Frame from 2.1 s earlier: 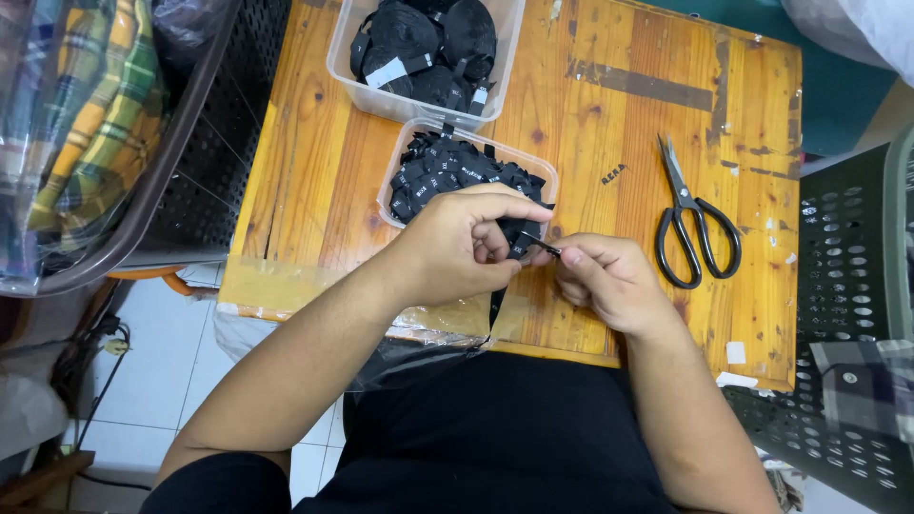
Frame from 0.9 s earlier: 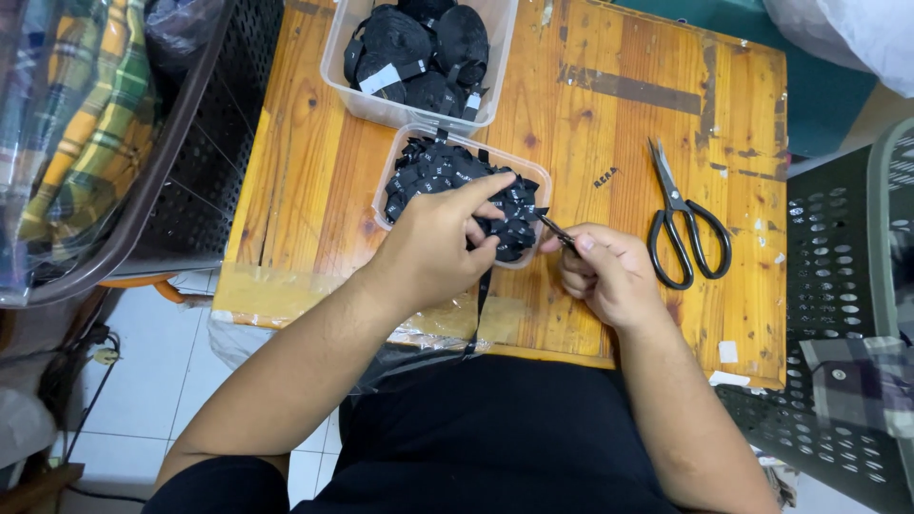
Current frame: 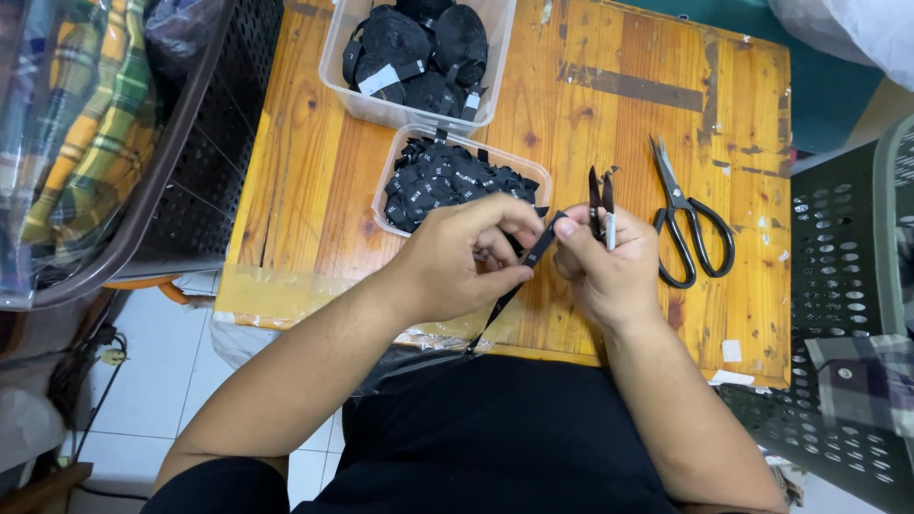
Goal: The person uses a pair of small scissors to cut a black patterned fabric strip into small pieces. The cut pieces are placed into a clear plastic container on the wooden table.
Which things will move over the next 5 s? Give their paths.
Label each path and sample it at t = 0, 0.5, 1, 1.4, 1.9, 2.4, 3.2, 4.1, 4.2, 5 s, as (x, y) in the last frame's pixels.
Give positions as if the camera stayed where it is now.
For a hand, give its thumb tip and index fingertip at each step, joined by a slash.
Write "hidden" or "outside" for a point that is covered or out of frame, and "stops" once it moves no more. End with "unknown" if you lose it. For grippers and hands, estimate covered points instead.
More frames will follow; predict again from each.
small black thread snips: (603, 211) (592, 240) (560, 248) (557, 247) (556, 251) (555, 250) (574, 238) (605, 209) (604, 209) (565, 254)
black patterned fabric strip: (510, 293) (491, 297) (490, 301) (488, 304) (487, 306) (487, 304) (482, 297) (502, 302) (505, 303) (500, 294)
left hand: (528, 271)/(542, 228) (506, 265)/(534, 212) (506, 264)/(539, 216) (508, 268)/(540, 217) (509, 271)/(540, 219) (507, 271)/(543, 218) (492, 236)/(527, 185) (536, 265)/(536, 237) (541, 260)/(553, 239) (517, 258)/(538, 211)
right hand: (558, 221)/(560, 220) (604, 236)/(562, 240) (580, 251)/(548, 261) (576, 251)/(543, 261) (573, 253)/(541, 256) (572, 253)/(543, 257) (590, 243)/(555, 238) (561, 215)/(566, 218) (562, 217)/(563, 218) (588, 254)/(560, 269)

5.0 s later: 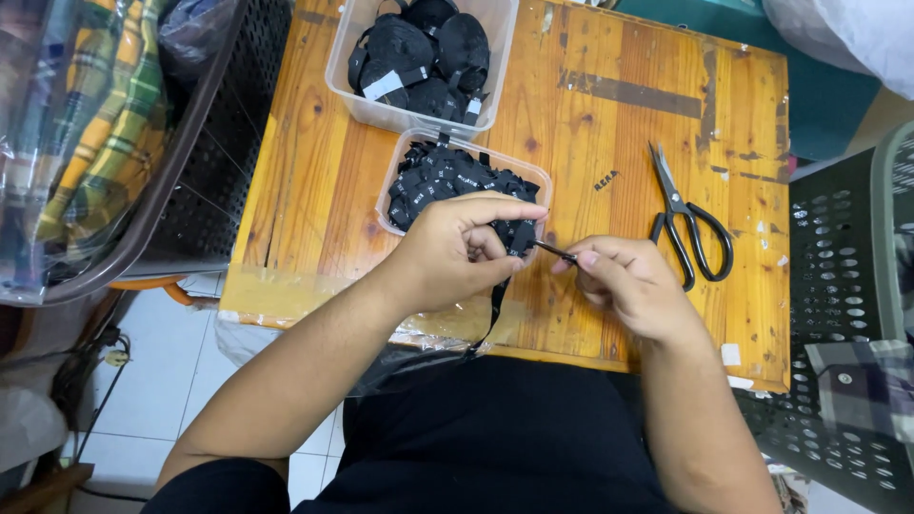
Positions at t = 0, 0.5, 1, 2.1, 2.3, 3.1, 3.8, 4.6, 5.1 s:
small black thread snips: (563, 256) (550, 255) (547, 255) (549, 254) (553, 253) (547, 254) (544, 253) (538, 251) (537, 250)
right hand: (585, 255)/(558, 270) (563, 257)/(538, 266) (563, 254)/(539, 264) (564, 254)/(539, 263) (570, 253)/(545, 265) (561, 255)/(536, 267) (560, 255)/(541, 269) (551, 253)/(538, 269) (551, 252)/(538, 268)

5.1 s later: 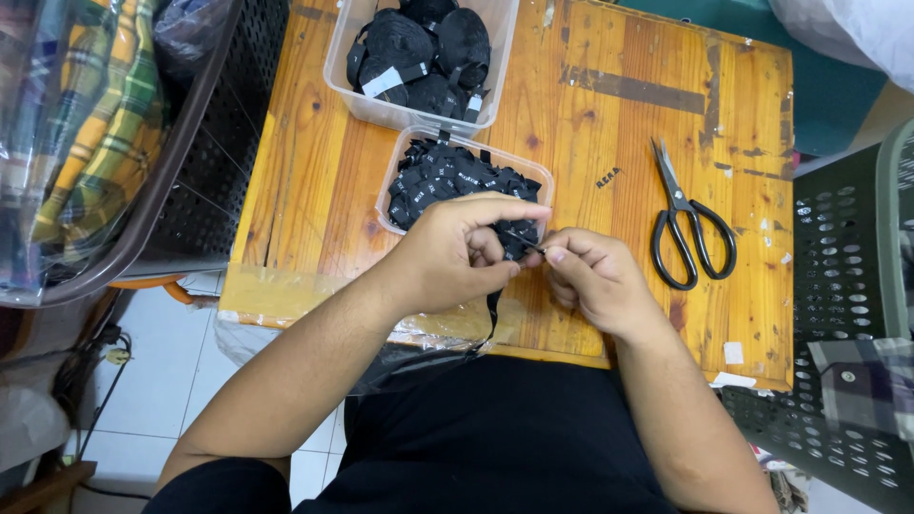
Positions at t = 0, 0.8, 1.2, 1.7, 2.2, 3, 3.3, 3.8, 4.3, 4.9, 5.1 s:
small black thread snips: (538, 250) (580, 241) (583, 232) (574, 235) hidden hidden (582, 263) (548, 247) stops
black patterned fabric strip: (493, 301) (503, 305) (508, 306) (516, 307) (503, 292) (472, 300) (465, 322) stops
left hand: (511, 264)/(543, 208) (526, 263)/(538, 174) (532, 265)/(535, 172) (534, 271)/(538, 183) (526, 252)/(523, 256) (510, 239)/(509, 246) (521, 230)/(523, 234) (511, 221)/(523, 223) stops
right hand: (553, 251)/(540, 267) (539, 253)/(548, 231) (550, 243)/(554, 239) (538, 247)/(546, 240) (769, 383)/(786, 413) (656, 292)/(598, 263) (606, 257)/(549, 259) (557, 261)/(528, 264) (547, 259)/(521, 264) stops

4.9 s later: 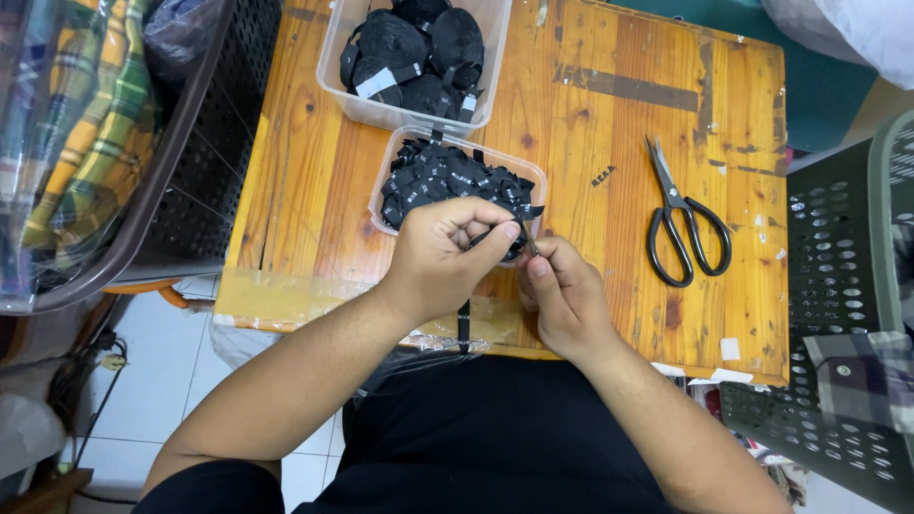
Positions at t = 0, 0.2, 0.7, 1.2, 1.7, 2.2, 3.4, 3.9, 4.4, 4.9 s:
small black thread snips: (533, 246) (537, 246) (561, 269) (562, 280) (560, 280) (562, 274) (550, 285) (541, 287) (533, 276) (537, 275)
left hand: (512, 225)/(523, 223) (510, 225)/(522, 225) (525, 258)/(533, 241) (524, 255)/(530, 247) (519, 260)/(526, 258) (521, 263)/(528, 253) (518, 272)/(521, 266) stops
right hand: (541, 259)/(516, 267) (546, 258)/(520, 270) (536, 263)/(552, 261) (536, 271)/(552, 274) (532, 275)/(545, 276) (540, 274)/(548, 271) (534, 288)/(549, 231) (521, 301)/(519, 267) (536, 284)/(525, 290) (539, 283)/(527, 291)

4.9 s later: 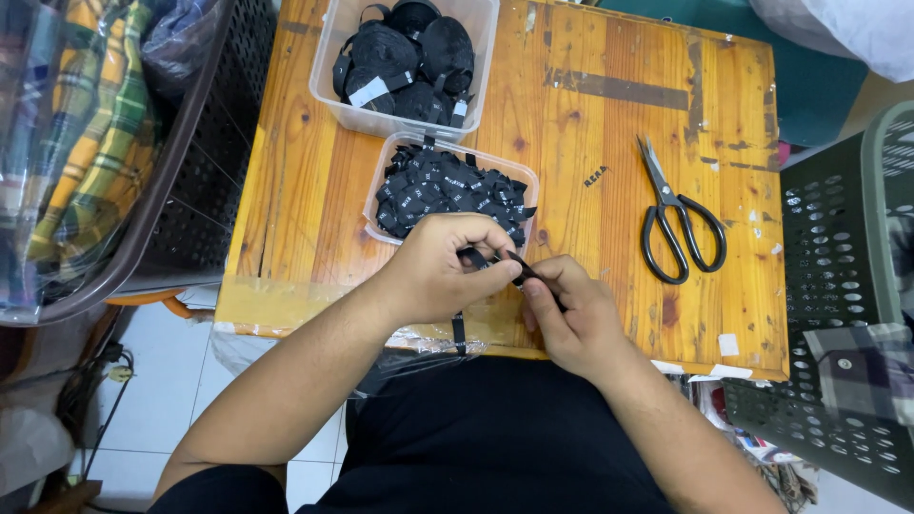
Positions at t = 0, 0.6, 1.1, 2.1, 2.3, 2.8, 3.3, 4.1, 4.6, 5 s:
small black thread snips: (530, 274) (536, 268) (533, 273) (579, 259) (586, 253) (591, 257) (589, 255) (633, 270) (594, 268) (612, 252)
black patterned fabric strip: (458, 327) (458, 326) (458, 324) (456, 320) (458, 327) (459, 335) (460, 336) (486, 323) stops
left hand: (514, 266)/(514, 265) (533, 295)/(526, 254) (522, 270)/(524, 258) (516, 264)/(519, 242) (528, 282)/(529, 270) (526, 264)/(534, 261) (527, 273)/(547, 243) (515, 332)/(570, 245) (515, 341)/(569, 259) (517, 340)/(575, 249)
right hand: (532, 281)/(520, 290) (544, 275)/(530, 281) (533, 281)/(523, 281) (571, 266)/(574, 257) (582, 262)/(581, 254) (572, 264)/(576, 250) (565, 264)/(559, 247) (586, 260)/(601, 264) (551, 275)/(564, 274) (569, 257)/(577, 258)

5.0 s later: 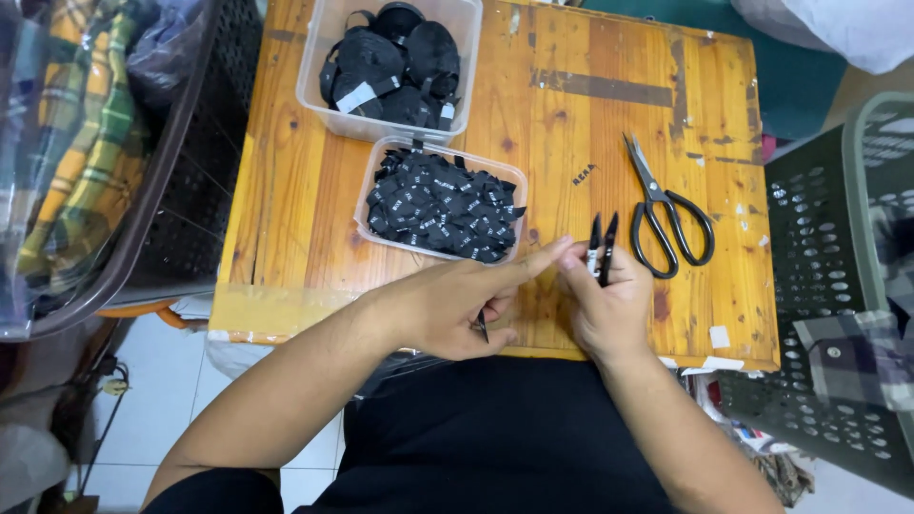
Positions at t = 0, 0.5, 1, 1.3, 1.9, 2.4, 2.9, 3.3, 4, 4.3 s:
small black thread snips: (601, 248) (621, 222) (639, 219) (617, 229) (564, 260) (583, 246) (576, 234) (575, 230) (533, 213) (524, 217)
black patterned fabric strip: (481, 326) (482, 315) (462, 329) (465, 331) (482, 319) (480, 301) (496, 272) (504, 273) (466, 307) (458, 314)
left hand: (510, 338)/(564, 246) (514, 343)/(566, 253) (488, 303)/(542, 306) (473, 288)/(540, 284) (498, 276)/(519, 218) (503, 306)/(502, 274) (487, 285)/(506, 293) (492, 296)/(495, 281) (470, 278)/(482, 249) (462, 263)/(471, 223)
right hand: (559, 254)/(568, 255) (596, 221)/(602, 239) (608, 216)/(606, 220) (581, 236)/(586, 240) (500, 303)/(538, 282) (519, 284)/(555, 273) (514, 266)/(549, 264) (507, 264)/(542, 261) (482, 236)/(506, 235) (517, 230)/(512, 243)

